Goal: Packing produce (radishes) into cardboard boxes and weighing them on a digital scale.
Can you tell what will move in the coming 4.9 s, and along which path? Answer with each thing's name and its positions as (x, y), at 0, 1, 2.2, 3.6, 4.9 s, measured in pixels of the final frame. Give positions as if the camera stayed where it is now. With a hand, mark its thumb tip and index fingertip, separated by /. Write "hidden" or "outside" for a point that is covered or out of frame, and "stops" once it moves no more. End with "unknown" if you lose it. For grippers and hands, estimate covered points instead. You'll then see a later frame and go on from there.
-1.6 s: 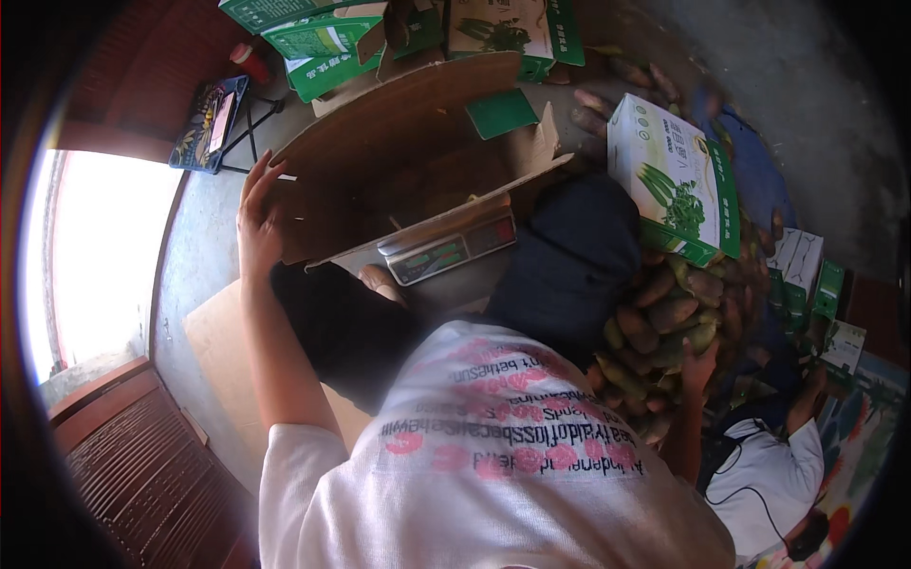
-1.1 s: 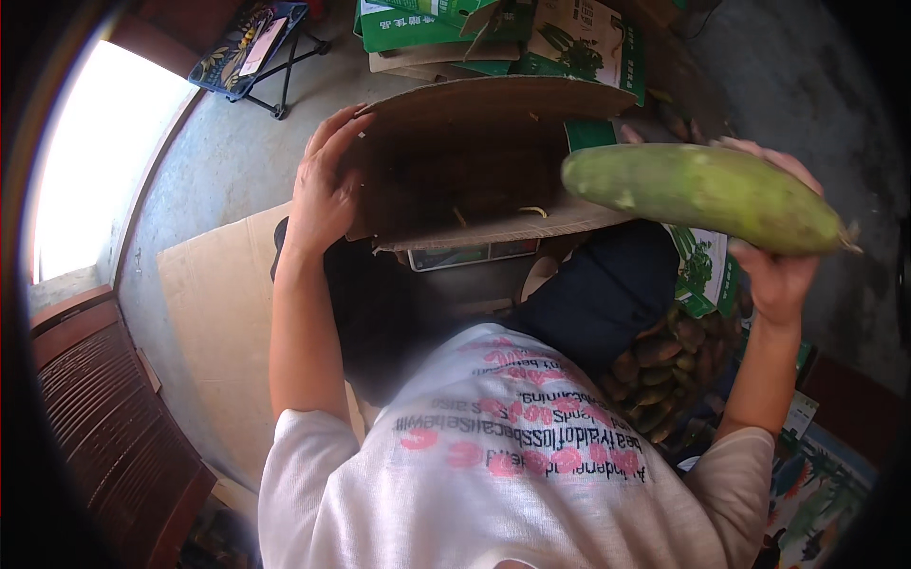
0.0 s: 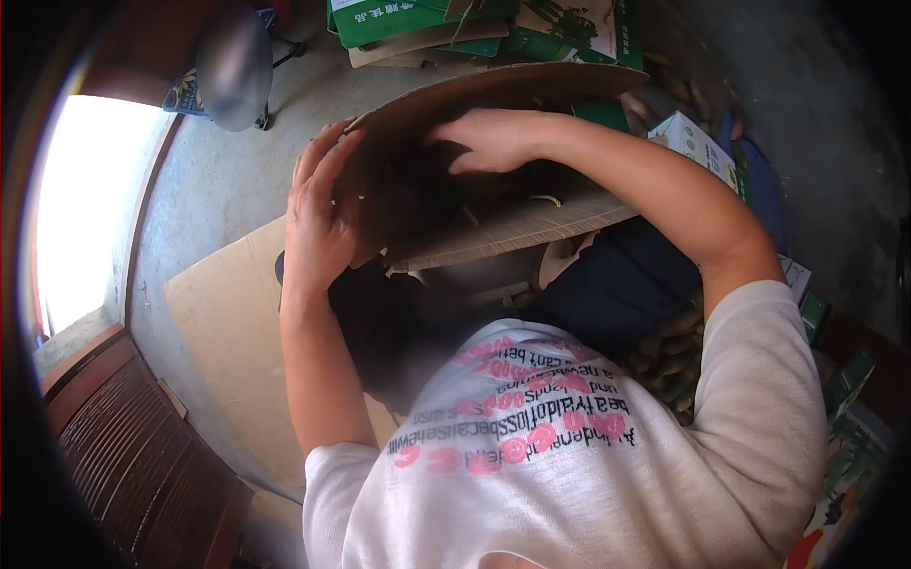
left hand: (341, 193)/(365, 130) (361, 179)/(359, 137) (355, 186)/(361, 130) (340, 214)/(366, 138) (319, 181)/(317, 175)
right hand: (463, 166)/(439, 138) (611, 357)/(613, 352) (707, 326)/(709, 320) (712, 120)/(713, 91) (644, 341)/(667, 341)

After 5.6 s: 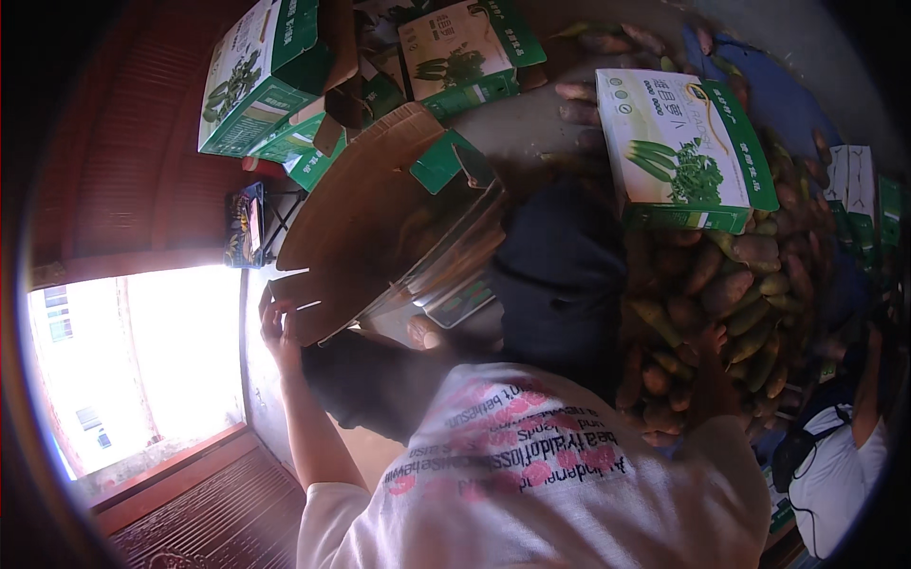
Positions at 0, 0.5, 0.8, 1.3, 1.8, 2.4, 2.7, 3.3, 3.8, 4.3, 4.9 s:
white and green printed radish box: (683, 147) (683, 147) (683, 147) (683, 147) (683, 147) (683, 147) (683, 147) (683, 147) (683, 147) (690, 143) (616, 32)
pale purple radish: hidden hidden hidden hidden (703, 375) (375, 218) hidden hidden hidden hidden hidden
left hand: (292, 310)/(290, 305) (292, 304)/(288, 289) (292, 306)/(284, 283) (291, 302)/(281, 283) (294, 295)/(288, 263) (297, 298)/(286, 261) (297, 300)/(285, 262) (294, 303)/(287, 260) (297, 288)/(290, 257) (278, 308)/(265, 288) (287, 319)/(277, 300)
right hand: (687, 341)/(716, 322) (676, 346)/(708, 327) (676, 341)/(706, 317) (664, 374)/(686, 334) (693, 353)/(711, 320) (401, 244)/(372, 177) (414, 269)/(412, 232) (547, 49)/(555, 17) (765, 226)/(772, 228) (761, 175)/(761, 173) outside

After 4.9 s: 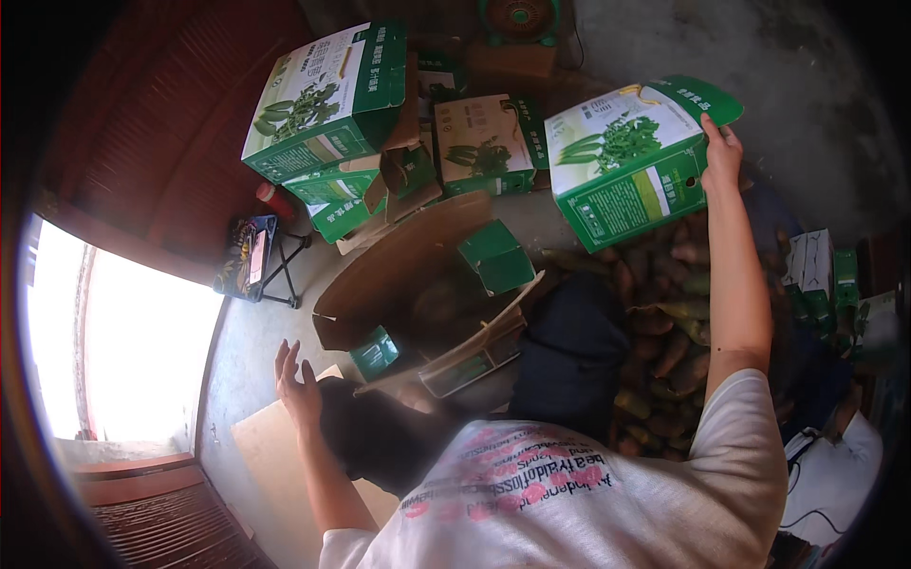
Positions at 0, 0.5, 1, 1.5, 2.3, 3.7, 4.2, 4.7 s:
white and green printed radish box: (633, 159) (504, 143) stops
plump dark purple radish: hidden hidden hidden hidden hidden (527, 182) (446, 313) (455, 318)
left hand: (303, 362)/(297, 341) (302, 366)/(296, 347) (323, 361)/(315, 346) (318, 354)/(316, 341) (310, 359)/(312, 347) (371, 371)/(364, 371) (365, 369)/(359, 371) (362, 368)/(360, 368)
right hand: (705, 112)/(703, 108) (587, 228)/(590, 209) (598, 416)/(592, 400) (614, 428)/(604, 414) (599, 444)/(595, 425) (523, 253)/(508, 171) (472, 324)/(444, 288) (465, 224)/(450, 200)

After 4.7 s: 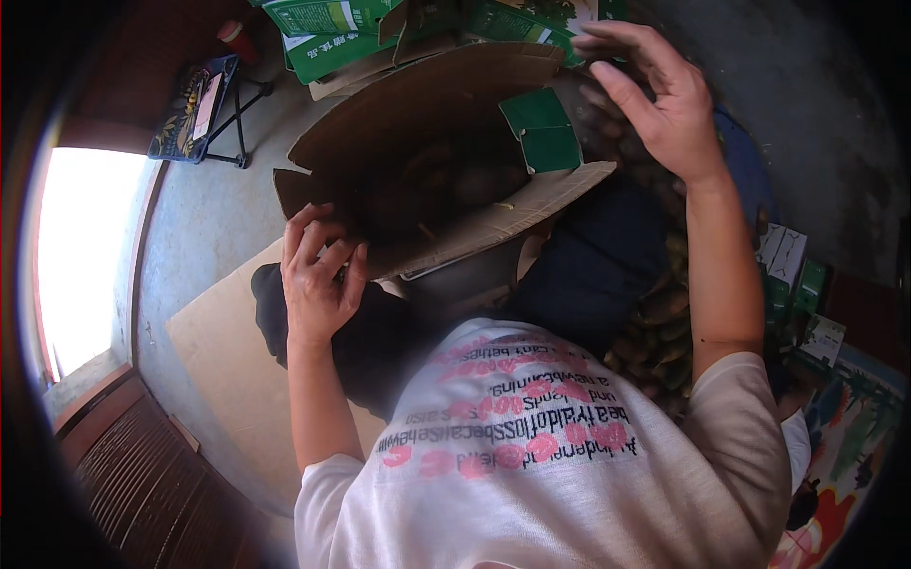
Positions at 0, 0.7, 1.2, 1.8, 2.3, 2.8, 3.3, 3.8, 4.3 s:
purple radish with yellow patch: hidden hidden hidden hidden hidden (651, 282) (710, 154) (451, 158) (735, 152)
left hand: (359, 247)/(355, 246) (240, 226)/(230, 200) (261, 226)/(261, 208) (260, 237)/(259, 227) (262, 237)/(261, 226) (284, 205)/(289, 170) (397, 229)/(391, 197) (421, 230)/(409, 177) (357, 199)/(363, 157)
right hand: (604, 76)/(595, 38) (578, 324)/(581, 318) (605, 305)/(616, 294) (658, 295)/(668, 314) (649, 297)/(662, 313) (660, 280)/(648, 277) (730, 202)/(703, 110) (475, 190)/(450, 127) (728, 201)/(730, 124)

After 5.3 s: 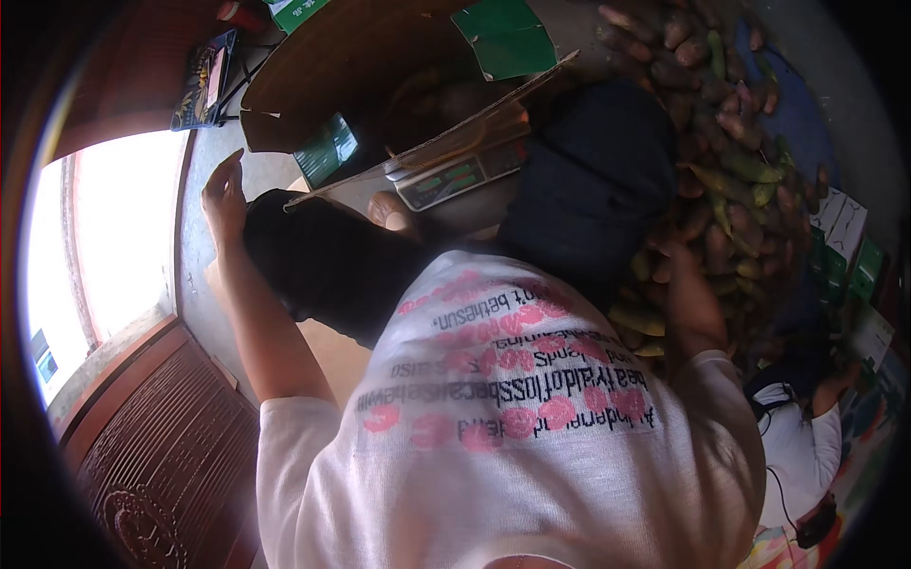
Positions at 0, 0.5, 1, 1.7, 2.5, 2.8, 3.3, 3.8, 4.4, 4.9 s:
green radish with long root: (723, 185) (723, 185) (723, 185) (723, 185) (723, 185) (723, 185) (737, 190) (756, 171) (371, 30) hidden
left hand: (233, 165)/(238, 151) (239, 166)/(243, 154) (239, 168)/(246, 165) (232, 162)/(234, 155) (240, 140)/(241, 136) (254, 140)/(255, 137) (253, 159)/(255, 156) (236, 148)/(241, 130) (248, 161)/(247, 143) (243, 178)/(243, 163)
right hand: (645, 214)/(659, 200) (631, 230)/(651, 219) (630, 218)/(654, 208) (558, 149)/(579, 139) (564, 131)/(584, 108) (619, 166)/(623, 138) (707, 179)/(712, 161) (769, 171)/(786, 170) (379, 27)/outside (378, 97)/(362, 98)

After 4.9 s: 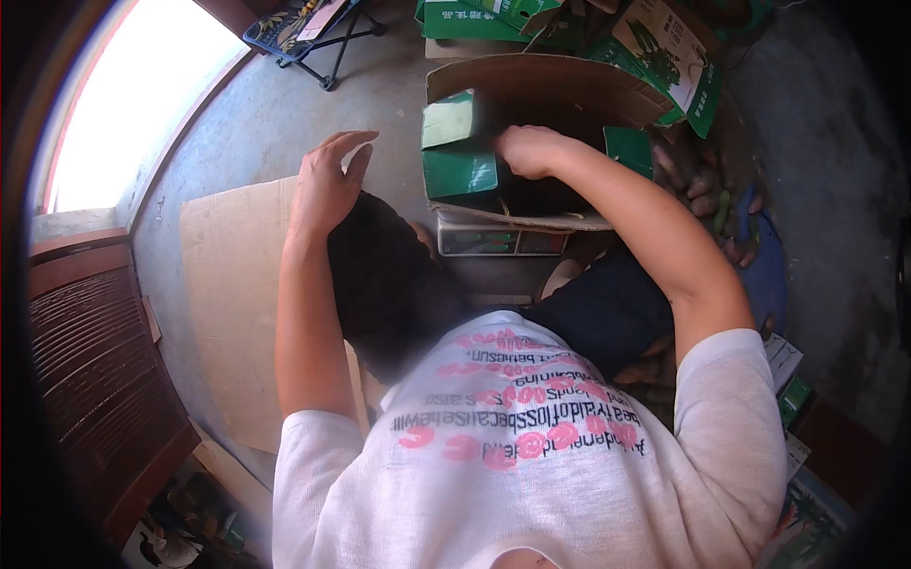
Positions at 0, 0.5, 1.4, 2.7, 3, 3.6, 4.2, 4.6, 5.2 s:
open cardboard box with green flaps: (538, 142) (538, 142) (538, 148) (212, 291) (219, 406) (228, 460) (228, 460) hidden hidden
left hand: (368, 147)/(373, 132) (371, 120)/(379, 102) (487, 82)/(487, 52) (178, 288)/(173, 283) (195, 391)/(192, 385) (208, 425)/(206, 411) (409, 132)/(422, 99) (398, 146)/(406, 124) (410, 137)/(417, 119)
right hand: (514, 155)/(493, 144) (690, 203)/(688, 170) (623, 241)/(615, 215) (290, 260)/(293, 262) (302, 407)/(304, 407) (264, 331)/(242, 322) (669, 127)/(669, 119) (693, 142)/(689, 142) (684, 102)/(686, 108)

